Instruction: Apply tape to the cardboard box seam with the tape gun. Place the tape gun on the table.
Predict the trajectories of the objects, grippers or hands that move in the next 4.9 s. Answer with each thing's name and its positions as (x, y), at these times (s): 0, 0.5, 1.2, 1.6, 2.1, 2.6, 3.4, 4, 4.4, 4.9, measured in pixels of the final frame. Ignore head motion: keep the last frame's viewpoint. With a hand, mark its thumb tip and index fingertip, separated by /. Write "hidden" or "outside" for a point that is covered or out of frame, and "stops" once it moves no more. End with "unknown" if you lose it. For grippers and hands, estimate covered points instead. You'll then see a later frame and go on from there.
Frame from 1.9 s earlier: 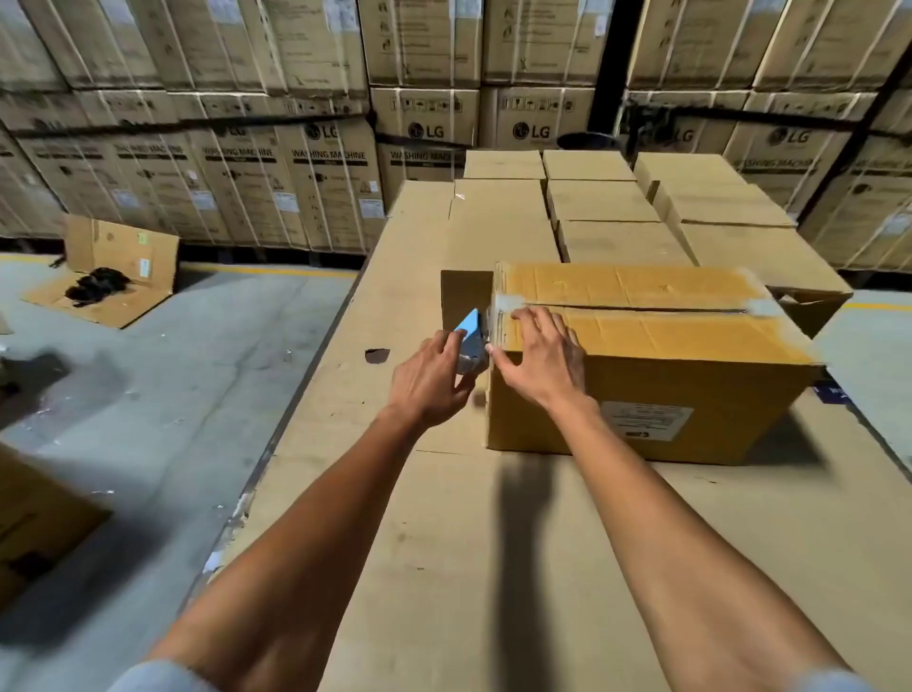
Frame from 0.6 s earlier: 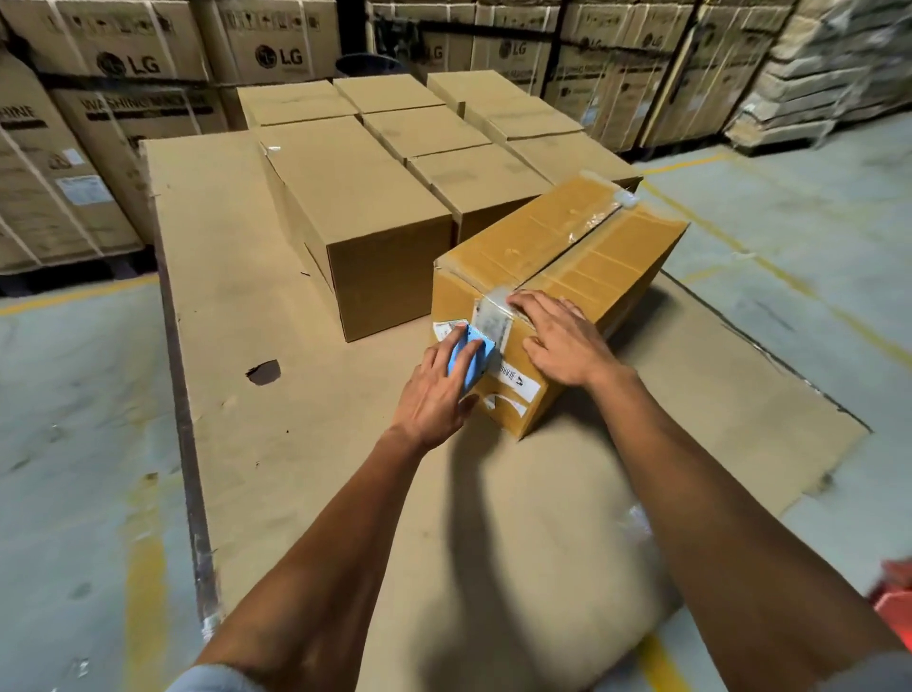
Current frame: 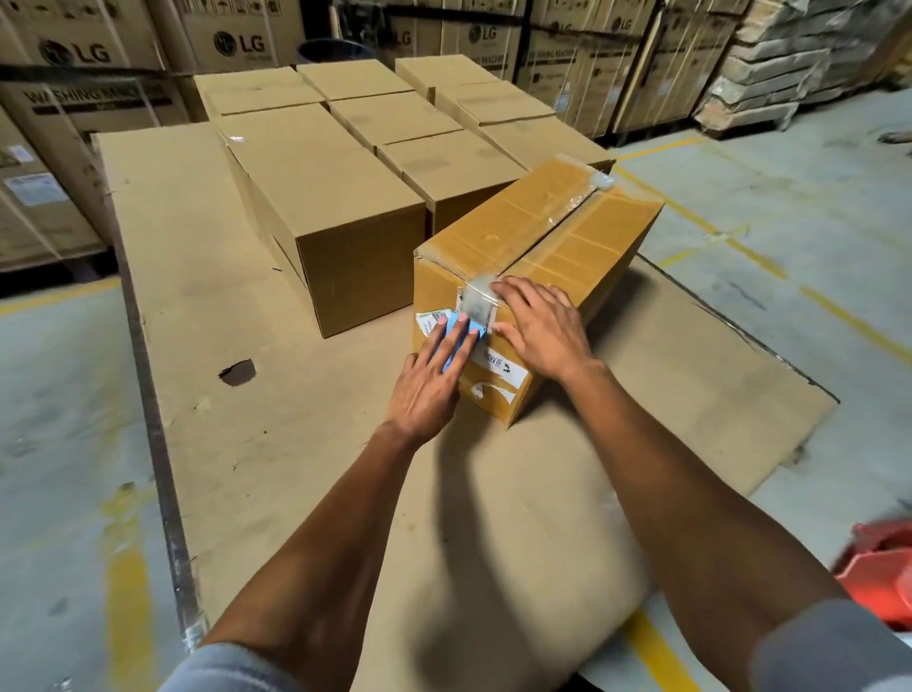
blue tape gun with clear tape roll: (456, 345) (463, 340) (463, 336) (464, 334) (462, 336) (464, 357) (462, 354) (474, 351) (470, 384) (462, 375)
left hand: (447, 390)/(470, 328) (462, 384)/(468, 323) (455, 376)/(468, 322) (444, 368)/(467, 322) (451, 374)/(465, 327) (469, 382)/(470, 336) (465, 385)/(462, 335) (482, 384)/(469, 322) (453, 378)/(449, 318) (498, 428)/(476, 352)
right hand: (496, 324)/(498, 287) (488, 319)/(496, 287) (485, 331)/(496, 285) (484, 328)/(496, 285) (483, 328)/(494, 285) (480, 335)/(493, 285) (489, 339)/(493, 279) (483, 349)/(468, 292) (461, 345)/(446, 321) (442, 323)/(457, 337)

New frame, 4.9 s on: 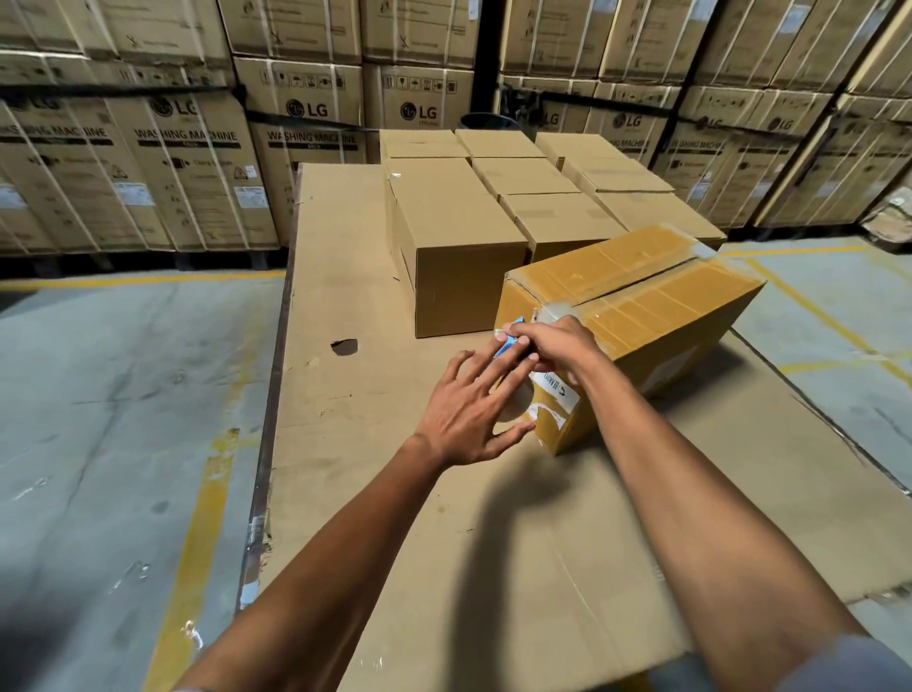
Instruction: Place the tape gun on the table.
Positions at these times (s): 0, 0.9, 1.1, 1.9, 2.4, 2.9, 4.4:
blue tape gun with clear tape roll: (513, 371) (482, 365) (470, 359) (452, 375) (425, 418) (429, 425) (409, 416)
left hand: (531, 421)/(528, 352) (454, 402)/(484, 366) (441, 399)/(471, 358) (440, 415)/(457, 371) (411, 443)/(427, 412) (409, 454)/(426, 413) (377, 445)/(400, 398)
right hand: (507, 325)/(519, 344) (502, 354)/(505, 360) (487, 379)/(492, 350) (459, 382)/(464, 371) (432, 426)/(441, 418) (434, 434)/(445, 424) (438, 427)/(433, 423)

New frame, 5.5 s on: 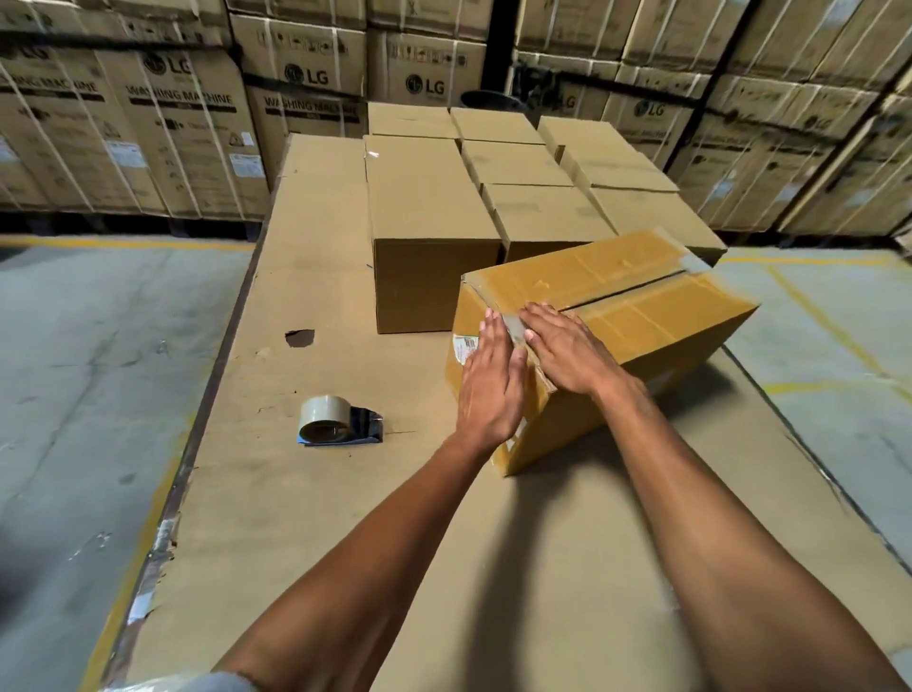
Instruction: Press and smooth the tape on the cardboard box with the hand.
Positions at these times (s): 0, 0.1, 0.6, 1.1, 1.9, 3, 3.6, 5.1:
orange-brown taped cardboard box with labels: (596, 340) (599, 339) (612, 338) (610, 338) (610, 335) (614, 335) (613, 339) (607, 334)
left hand: (520, 347)/(497, 315) (529, 344)/(501, 316) (516, 360)/(479, 347) (501, 367)/(483, 354) (507, 352)/(489, 330) (509, 375)/(500, 353) (505, 364)/(493, 348) (490, 330)/(470, 311)
right hand: (529, 333)/(522, 308) (529, 339)/(518, 309) (526, 335)/(524, 298) (521, 338)/(518, 304) (527, 344)/(508, 313) (540, 340)/(527, 333) (531, 345)/(521, 321) (521, 322)/(507, 289)

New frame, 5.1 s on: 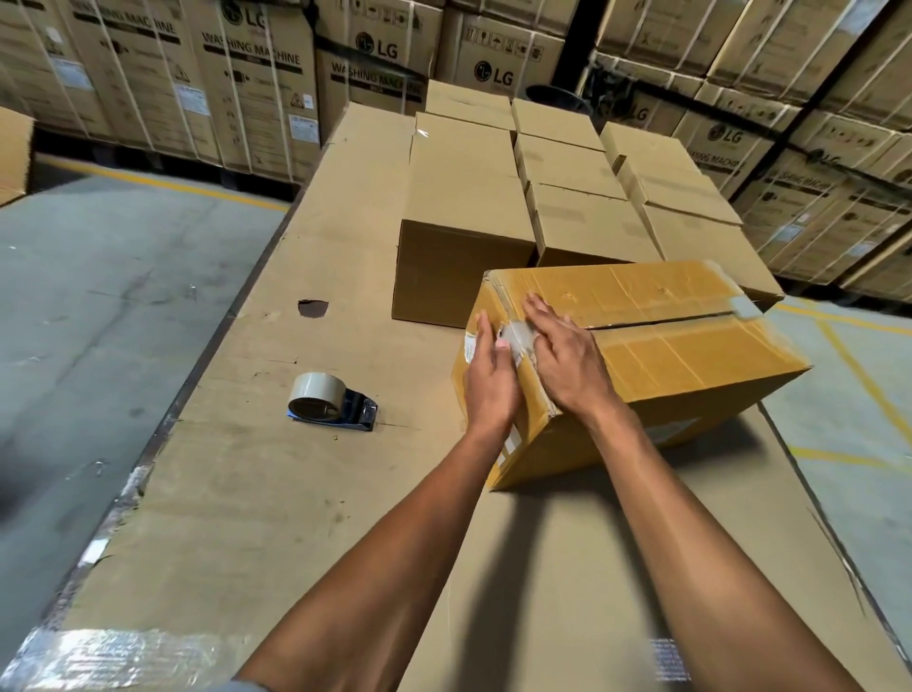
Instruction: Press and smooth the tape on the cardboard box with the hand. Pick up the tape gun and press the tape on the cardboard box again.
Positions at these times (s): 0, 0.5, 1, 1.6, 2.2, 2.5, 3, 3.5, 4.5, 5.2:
blue tape gun with clear tape roll: (331, 402) (331, 402) (331, 402) (331, 402) (331, 402) (331, 402) (331, 402) (346, 405) (349, 411) (354, 409)
left hand: (501, 337)/(484, 313) (512, 400)/(489, 367) (514, 380)/(493, 354) (525, 392)/(503, 357) (519, 375)/(501, 342) (509, 382)/(498, 361) (447, 376)/(443, 364) (346, 410)/(346, 370) (333, 401)/(341, 376) (339, 407)/(346, 382)
right hand: (536, 334)/(528, 296) (536, 362)/(527, 324) (540, 355)/(540, 325) (553, 357)/(550, 348) (535, 361)/(533, 314) (535, 359)/(530, 321) (472, 378)/(477, 336) (386, 405)/(391, 395) (370, 415)/(371, 420) (391, 425)/(382, 418)

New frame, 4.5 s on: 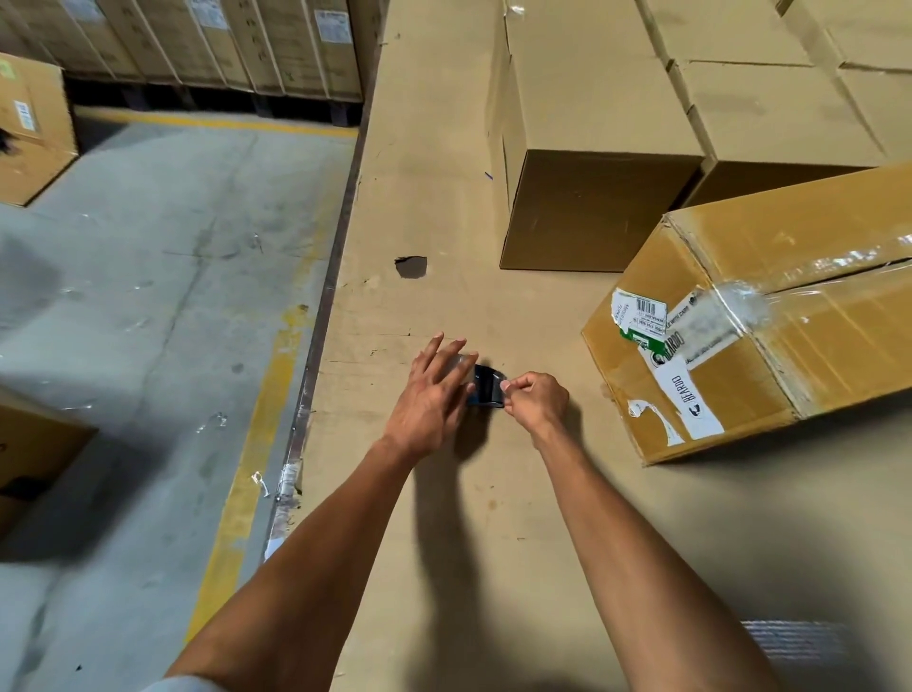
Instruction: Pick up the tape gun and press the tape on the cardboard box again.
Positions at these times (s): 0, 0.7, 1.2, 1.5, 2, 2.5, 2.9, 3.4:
blue tape gun with clear tape roll: (477, 385) (483, 384) (482, 385) (483, 383) (455, 374) stops
orange-brown taped cardboard box with labels: (762, 311) (762, 311) (762, 311) (762, 311) (762, 311) (758, 294) (726, 281) (676, 260)
left hand: (469, 384)/(471, 354) (475, 390)/(478, 359) (470, 386)/(472, 356) (467, 381)/(473, 343) (622, 355)/(619, 312) outside (860, 402)/(911, 360) (743, 353)/(802, 281)
right hand: (499, 387)/(501, 392) (526, 399)/(517, 393) (529, 399)/(521, 395) (554, 377)/(539, 379) (674, 306)/(647, 290) outside (911, 392)/outside (837, 345)/(911, 267)

